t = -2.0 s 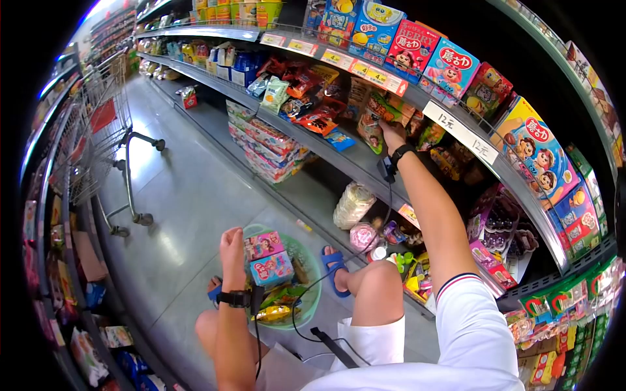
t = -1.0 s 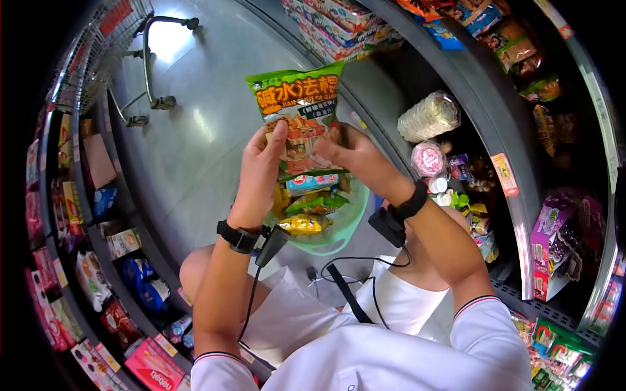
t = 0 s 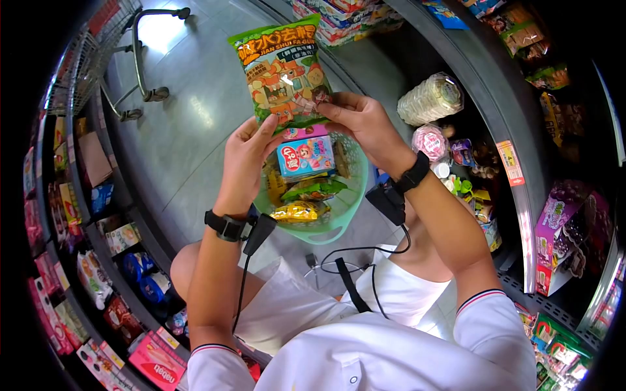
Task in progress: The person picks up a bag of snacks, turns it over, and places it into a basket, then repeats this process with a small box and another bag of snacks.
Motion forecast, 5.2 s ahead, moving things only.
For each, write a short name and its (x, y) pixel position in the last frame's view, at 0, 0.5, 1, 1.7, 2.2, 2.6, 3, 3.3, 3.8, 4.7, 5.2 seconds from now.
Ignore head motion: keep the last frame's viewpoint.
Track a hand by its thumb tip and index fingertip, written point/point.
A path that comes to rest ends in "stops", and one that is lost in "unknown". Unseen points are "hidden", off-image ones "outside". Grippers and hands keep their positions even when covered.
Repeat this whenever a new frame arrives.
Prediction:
green and orange snack bag: (284, 76) (276, 73) (280, 77) (280, 80) (283, 79) (281, 85) (269, 97) (271, 106) (292, 113) stops
left hand: (271, 117)/(282, 114) (270, 116)/(277, 114) (272, 119)/(276, 114) (274, 113)/(282, 110) (279, 115)/(283, 111) (264, 104)/(270, 99) (247, 106)/(258, 104) (252, 111)/(262, 110) (264, 114)/(273, 112) (260, 113)/(270, 111) (258, 114)/(268, 110)
right hand: (324, 106)/(319, 103) (320, 97)/(313, 98) (314, 99)/(308, 104) (313, 106)/(309, 104) (307, 113)/(302, 111) (307, 117)/(305, 110) (296, 132)/(297, 121) (296, 123)/(301, 104) (308, 104)/(310, 99) (311, 98)/(310, 100) (315, 95)/(311, 102)

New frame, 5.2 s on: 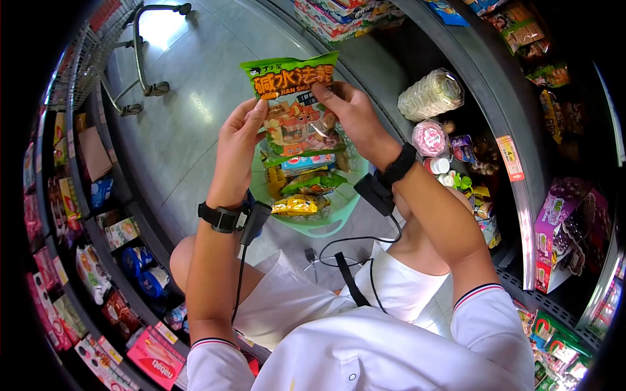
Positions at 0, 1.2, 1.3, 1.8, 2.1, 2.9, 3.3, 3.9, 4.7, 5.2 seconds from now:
green and orange snack bag: (296, 108) (298, 112) (299, 112) (297, 111) (294, 112) (294, 110) (293, 111) (289, 113) (270, 153) (266, 154)
left hand: (260, 104)/(270, 101) (265, 105)/(278, 104) (266, 105)/(279, 105) (264, 107)/(276, 109) (262, 107)/(274, 109) (262, 105)/(271, 102) (279, 109)/(275, 100) (267, 104)/(273, 110) (265, 120)/(253, 118) (258, 128)/(252, 120)
right hand: (317, 86)/(313, 93) (322, 81)/(312, 96) (322, 81)/(313, 97) (319, 83)/(312, 99) (316, 84)/(309, 99) (315, 89)/(309, 98) (312, 92)/(309, 100) (305, 98)/(304, 99) (272, 170)/(278, 166) (279, 182)/(287, 179)

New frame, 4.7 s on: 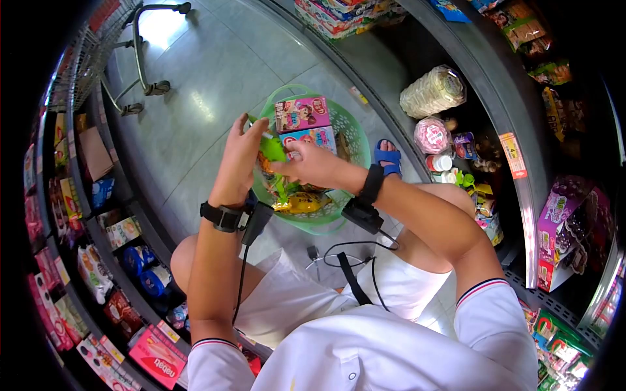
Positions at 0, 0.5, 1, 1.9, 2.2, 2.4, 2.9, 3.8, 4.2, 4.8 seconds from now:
green and orange snack bag: (271, 151) (267, 152) (273, 166) stops
green and orange snack bag: (522, 29) (522, 29) (522, 29) (522, 29) (524, 34) (537, 45) (362, 45) (334, 23) (318, 22) (325, 26)
left hand: (265, 117)/(254, 116) (258, 125)/(253, 117) (270, 84)/(273, 74) (287, 46)/(287, 43) (290, 51)/(291, 47) (296, 59)/(300, 55) (352, 122)/(326, 59) (316, 72)/(324, 71) (305, 72)/(313, 69) (298, 69)/(307, 71)
right hand: (274, 167)/(280, 163) (280, 180)/(289, 176) (331, 87)/(328, 81) (518, 17)/(517, 16) (530, 24)/(534, 23) (545, 40)/(547, 42) (371, 58)/(368, 56) (372, 58)/(365, 50) (362, 57)/(355, 52) (364, 55)/(351, 61)

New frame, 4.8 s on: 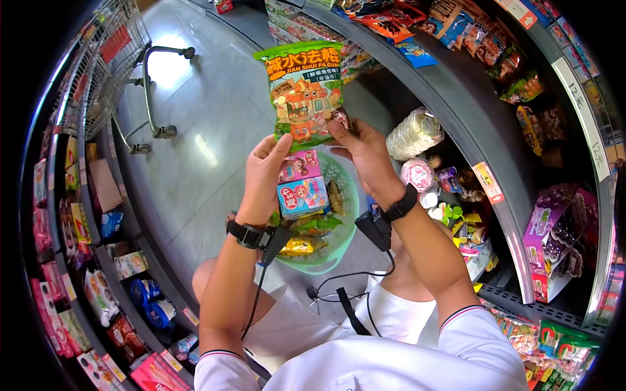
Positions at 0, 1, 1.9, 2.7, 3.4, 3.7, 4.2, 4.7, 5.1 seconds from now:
green and orange snack bag: (305, 95) (292, 110) (311, 118) (339, 108) (338, 140) stops
left hand: (286, 135)/(294, 135) (275, 128)/(289, 127) (281, 132)/(292, 129) outside outside outside outside/(120, 384) (110, 383)/(120, 354) (104, 377)/(110, 345)
right hand: (334, 121)/(327, 124) (335, 126)/(324, 130) (330, 132)/(327, 130) (355, 119)/(350, 119) (351, 155)/(367, 140) stops

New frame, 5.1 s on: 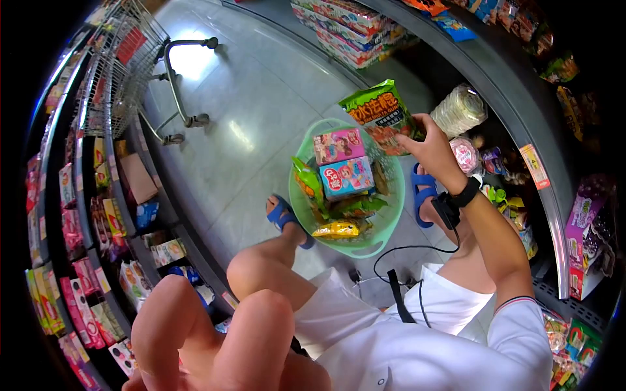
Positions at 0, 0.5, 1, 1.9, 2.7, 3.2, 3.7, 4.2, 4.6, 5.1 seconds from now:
green and orange snack bag: (382, 118) (382, 119) (383, 124) (378, 162) stops
yellow snack bag: (570, 109) (570, 109) (570, 109) (570, 109) (570, 109) (566, 107) (577, 117) (431, 148) (306, 111) (358, 86)
left hand: outside/(139, 371) outside/(145, 368) (128, 336)/(135, 278) (302, 149)/(293, 130) (324, 123)/(327, 120) (334, 125)/(338, 122) (334, 130)/(339, 126) (316, 143)/(358, 135) (306, 133)/(311, 116) (347, 124)/(345, 122)
right hand: (399, 137)/(412, 119) (401, 138)/(414, 121) (401, 141)/(414, 128) (385, 191)/(400, 189) (575, 108)/(579, 108) (573, 123)/(579, 115) (597, 137)/(595, 134) (480, 100)/(475, 88) (358, 106)/(352, 96) (387, 112)/(374, 110)

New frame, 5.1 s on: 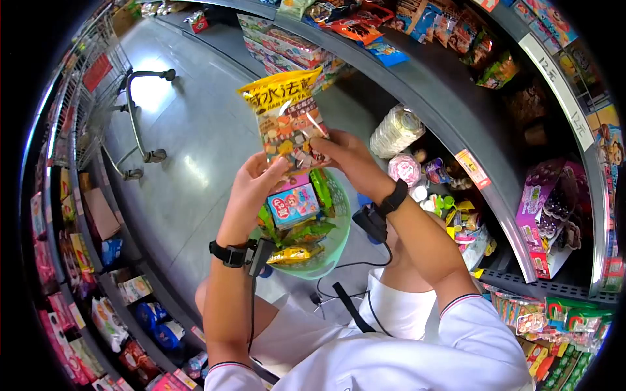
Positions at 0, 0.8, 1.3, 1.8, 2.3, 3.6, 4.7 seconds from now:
yellow snack bag: (291, 122) (296, 119) (292, 122) (297, 126) (284, 139) (285, 251) (285, 251)
left hand: (281, 157)/(282, 155) (285, 161)/(291, 156) (281, 158)/(288, 157) (282, 154)/(288, 157) (273, 158)/(282, 156) (292, 225)/(279, 206) (332, 174)/(332, 143)
right hand: (316, 143)/(307, 141) (313, 153)/(312, 140) (314, 145)/(310, 138) (319, 142)/(314, 134) (310, 156)/(306, 148) (299, 229)/(299, 211) (486, 64)/(486, 63)

